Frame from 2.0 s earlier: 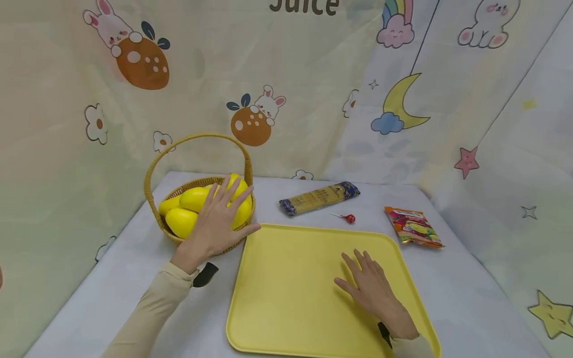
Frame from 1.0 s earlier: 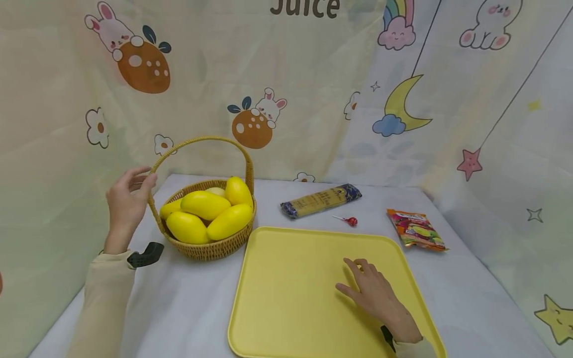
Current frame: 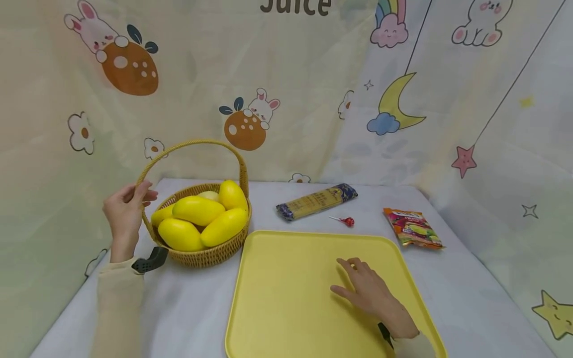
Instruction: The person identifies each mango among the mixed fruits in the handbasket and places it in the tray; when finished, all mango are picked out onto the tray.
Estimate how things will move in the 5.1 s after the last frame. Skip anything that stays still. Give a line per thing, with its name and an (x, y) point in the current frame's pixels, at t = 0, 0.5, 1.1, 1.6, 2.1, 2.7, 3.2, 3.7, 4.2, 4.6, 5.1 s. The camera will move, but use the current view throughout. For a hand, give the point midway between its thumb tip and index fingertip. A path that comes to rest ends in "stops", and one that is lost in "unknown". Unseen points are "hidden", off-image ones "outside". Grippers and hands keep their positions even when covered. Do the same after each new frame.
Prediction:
yellow mango: (224, 227) (224, 227) (224, 227) (224, 227) (221, 224) (219, 225) (220, 220) (246, 215) (262, 227) stops
right hand: (336, 274) (310, 249) (259, 219) (233, 221) (229, 227) (228, 226) (233, 222) (261, 219) (274, 233) stops

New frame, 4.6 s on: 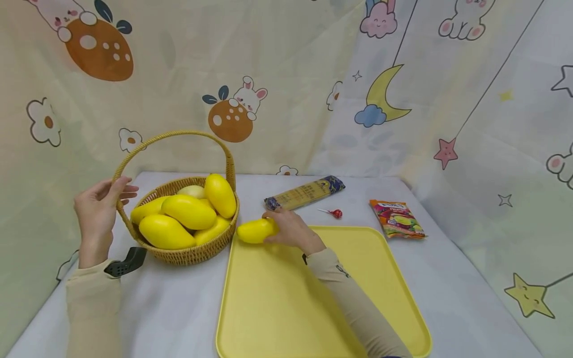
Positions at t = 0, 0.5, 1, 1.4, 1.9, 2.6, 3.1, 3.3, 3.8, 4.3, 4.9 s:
yellow mango: (189, 212) (189, 212) (189, 212) (189, 212) (189, 212) (183, 212) (184, 212) (185, 212) (187, 207) (214, 211) (246, 239)
right hand: (264, 231) (261, 228) (258, 224) (244, 213) (202, 205) (186, 206) (184, 211) (184, 211) (186, 206) (216, 212) (246, 239)

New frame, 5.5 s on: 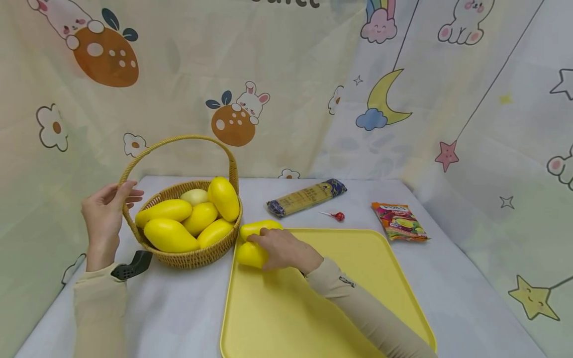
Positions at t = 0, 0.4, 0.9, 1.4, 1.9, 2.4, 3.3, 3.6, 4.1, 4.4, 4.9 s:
yellow mango: (170, 236) (170, 236) (170, 236) (170, 236) (170, 236) (170, 236) (168, 236) (168, 236) (169, 233) (178, 228) (195, 224)
right hand: (256, 255) (257, 258) (257, 257) (253, 251) (223, 238) (190, 230) (162, 236) (161, 237) (164, 232) (173, 227) (191, 222)

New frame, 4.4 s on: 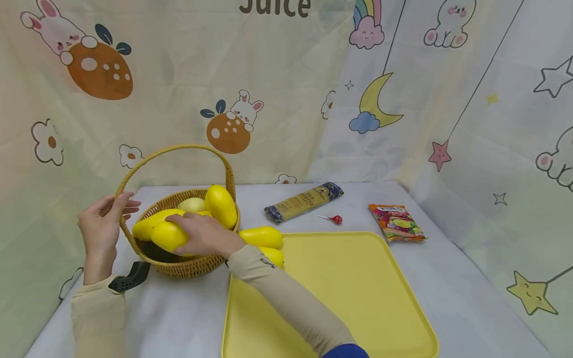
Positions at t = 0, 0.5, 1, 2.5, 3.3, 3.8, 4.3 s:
yellow mango: (175, 237) (192, 231) (215, 220) (298, 234) (298, 241) (297, 240) (293, 240)
right hand: (170, 236) (187, 230) (212, 219) (297, 233) (298, 240) (299, 237) (295, 232)

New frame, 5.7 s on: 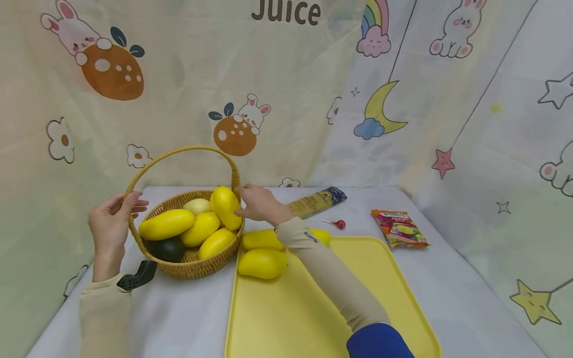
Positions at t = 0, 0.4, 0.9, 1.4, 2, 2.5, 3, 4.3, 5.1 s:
yellow mango: (227, 208) (226, 207) (217, 206) (216, 207) (239, 208) (272, 219) (295, 233) (305, 261) (304, 262)
right hand: (235, 202) (229, 201) (216, 206) (214, 208) (239, 210) (272, 222) (294, 235) (305, 263) (304, 263)

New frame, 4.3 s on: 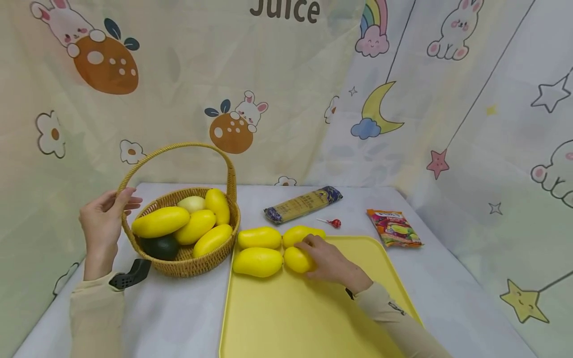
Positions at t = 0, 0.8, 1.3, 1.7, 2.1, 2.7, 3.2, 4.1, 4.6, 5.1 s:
yellow mango: (303, 261) (302, 262) (315, 262) stops
yellow mango: (212, 241) (212, 241) (212, 241) (212, 241) (212, 241) (212, 242) (210, 242) (209, 239) (216, 226) (243, 220)
right hand: (301, 262) (300, 262) (287, 247) (255, 234) (227, 231) (210, 239) (209, 243) (208, 241) (213, 229) (242, 223)

